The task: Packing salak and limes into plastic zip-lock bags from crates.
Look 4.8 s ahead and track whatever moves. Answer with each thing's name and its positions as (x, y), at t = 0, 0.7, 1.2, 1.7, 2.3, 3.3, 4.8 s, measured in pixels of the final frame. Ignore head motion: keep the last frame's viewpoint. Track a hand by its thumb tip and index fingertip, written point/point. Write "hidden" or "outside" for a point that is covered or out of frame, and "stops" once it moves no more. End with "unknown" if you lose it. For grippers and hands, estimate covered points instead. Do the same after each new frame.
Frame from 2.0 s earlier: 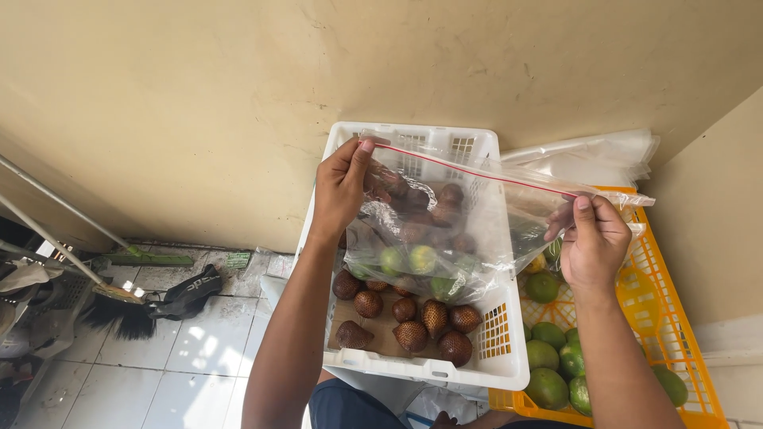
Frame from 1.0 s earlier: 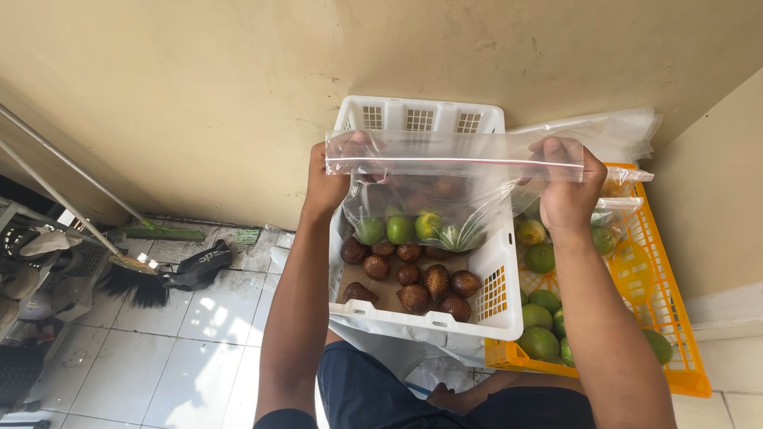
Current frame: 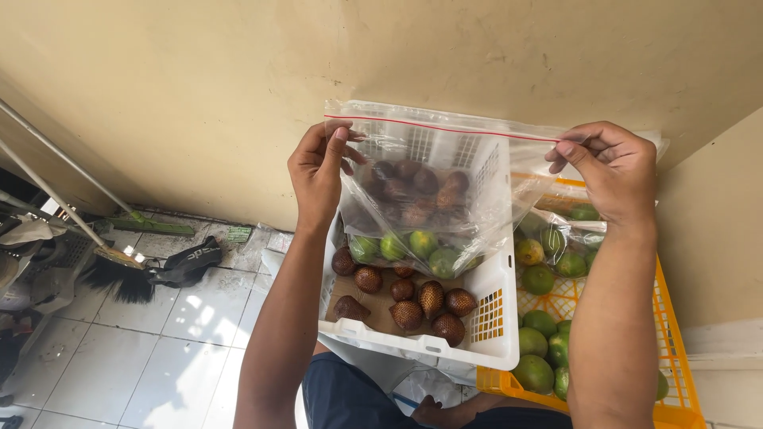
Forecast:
clear zip-lock bag of limes: (429, 194) (437, 195) (440, 203) (445, 200) (449, 204) (423, 215) (421, 226)
left hand: (342, 133)/(348, 126) (344, 132)/(350, 127) (351, 126)/(357, 126) (351, 129)/(355, 134) (378, 134)/(385, 143) (543, 186)/(540, 176) (556, 190)/(551, 187)
right hand: (563, 146)/(565, 140) (571, 155)/(575, 148) (598, 168)/(592, 167) (607, 173)/(604, 175) (581, 178)/(578, 174) (573, 187)/(542, 196) (569, 193)/(559, 199)

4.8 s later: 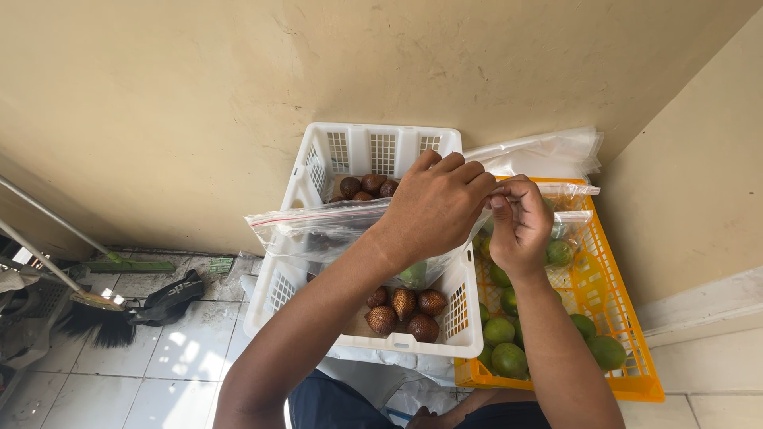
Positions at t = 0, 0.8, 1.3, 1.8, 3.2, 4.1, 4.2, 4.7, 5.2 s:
clear zip-lock bag of limes: (370, 238) (411, 236) (388, 230) (385, 212) (384, 216) (381, 228) (382, 228) (390, 205) (390, 222)
left hand: (483, 192)/(480, 189) (364, 224)/(349, 213) (313, 186)/(308, 185) (318, 214)/(310, 191) (328, 203)/(342, 218) (321, 196)/(338, 198) (316, 197)/(333, 198) (305, 189)/(312, 176) (305, 167)/(310, 165)
right hand: (496, 193)/(490, 200) (536, 175)/(533, 180) (440, 262)/(433, 216) (440, 213)/(441, 203) (439, 228)/(437, 191) (448, 193)/(435, 183) (451, 192)/(438, 182) (486, 178)/(482, 172) (508, 164)/(506, 161)

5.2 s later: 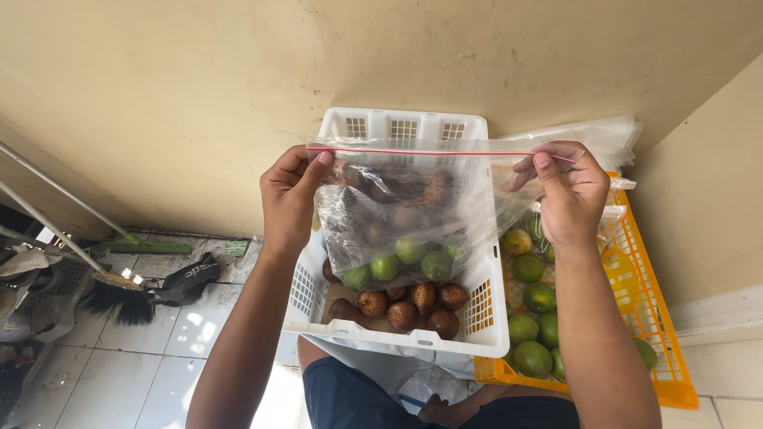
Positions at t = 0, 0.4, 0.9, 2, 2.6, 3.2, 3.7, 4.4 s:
clear zip-lock bag of limes: (415, 212) (414, 216) (428, 229) (393, 237) (435, 234) (413, 235) (416, 230) (421, 232)
left hand: (330, 153)/(335, 150) (327, 159)/(329, 153) (467, 180)/(468, 178) (506, 189)/(500, 185) (432, 195)/(430, 194) (323, 203)/(322, 204) (350, 208)/(354, 206) (373, 205)/(377, 199)
right hand: (541, 155)/(540, 152) (541, 163)/(540, 165) (527, 183)/(527, 184) (522, 194)/(520, 195) (544, 187)/(539, 188) (543, 180)/(540, 179) (537, 186)/(537, 189) (539, 192)/(539, 192)

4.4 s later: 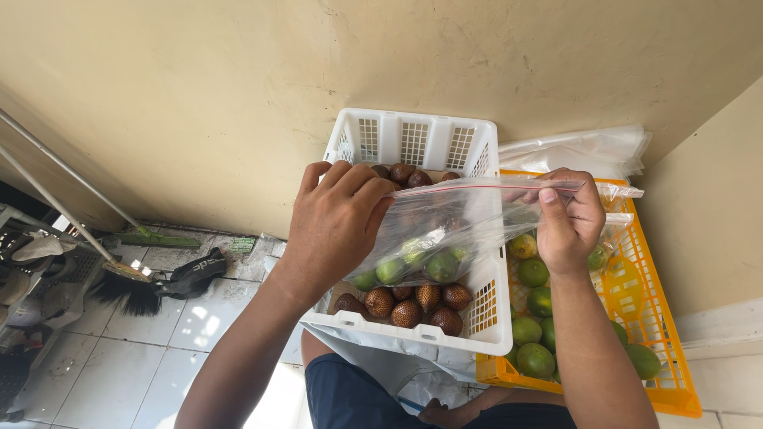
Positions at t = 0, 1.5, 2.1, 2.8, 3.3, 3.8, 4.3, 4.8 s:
clear zip-lock bag of limes: (429, 226) (433, 230) (430, 230) (412, 197) (411, 203) (410, 215) (426, 219) (429, 218)
left hand: (384, 199)/(388, 193) (434, 199)/(436, 189) (391, 198)/(367, 200) (324, 130)/(299, 121) (337, 159)/(330, 129) (339, 160)/(340, 160) (341, 175)/(339, 171) (359, 182)/(360, 151)
right hand: (545, 190)/(545, 190) (541, 196)/(538, 197) (543, 187)/(542, 186) (546, 134)/(567, 125) (520, 140)/(526, 130) (531, 167)/(530, 162) (569, 190)/(590, 176) (546, 202)/(558, 175)

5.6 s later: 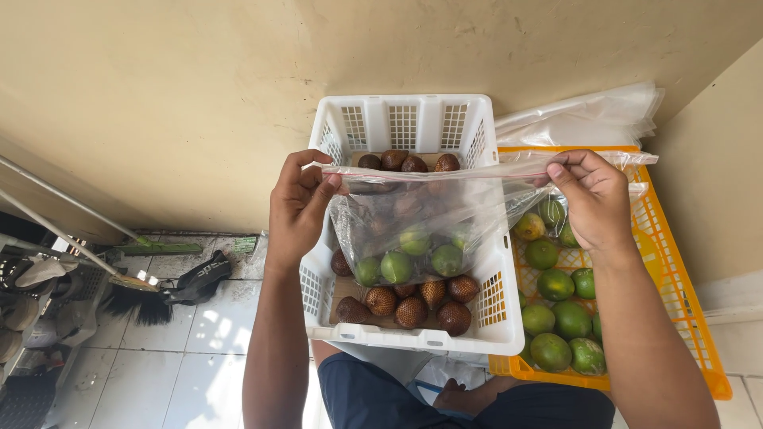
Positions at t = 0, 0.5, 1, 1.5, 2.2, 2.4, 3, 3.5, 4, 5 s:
clear zip-lock bag of limes: (420, 222) (420, 217) (420, 217) (423, 223) (423, 223) (422, 223) (423, 232) (423, 234) (414, 252) (430, 274)
left hand: (336, 180)/(328, 159) (333, 187)/(331, 169) (338, 177)/(340, 160) (335, 178)/(331, 172) (346, 182)/(351, 176) (344, 182)/(351, 171) (401, 194)/(390, 196) (395, 205)/(385, 215) (408, 225)/(392, 221) (420, 267)/(407, 238)
right hand: (554, 172)/(552, 165) (572, 173)/(568, 154) (541, 179)/(547, 157) (556, 177)/(568, 160) (557, 170)/(556, 154) (554, 171)/(548, 159) (527, 175)/(528, 163) (528, 181)/(533, 166) (450, 229)/(440, 202) (468, 271)/(453, 236)

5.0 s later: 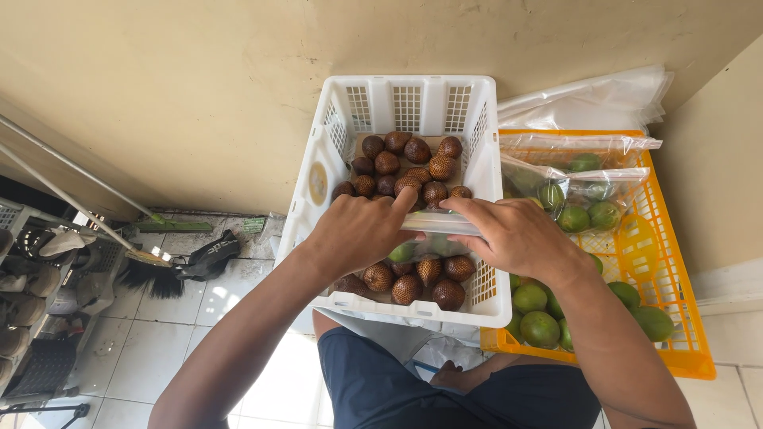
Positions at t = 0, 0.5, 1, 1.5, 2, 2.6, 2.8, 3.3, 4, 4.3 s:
clear zip-lock bag of limes: (423, 238) (410, 233) (417, 232) (412, 238) (412, 234) (410, 239) (408, 239) (412, 233) stops
left hand: (414, 231)/(402, 204) (365, 201)/(366, 201) (363, 214)/(372, 211) (380, 231)/(367, 215) (373, 217)/(371, 215) (376, 233)/(367, 216) (372, 222)/(370, 215) (379, 220)/(382, 202) (373, 219)/(383, 215) (384, 227)/(382, 225)
right hand: (460, 235)/(446, 201) (473, 198)/(460, 197) (481, 196)/(458, 193) (454, 230)/(458, 205) (469, 198)/(451, 197) (446, 234)/(456, 211) (448, 216)/(447, 205) (461, 201)/(446, 193) (438, 203)/(439, 206) (451, 208)/(435, 205)

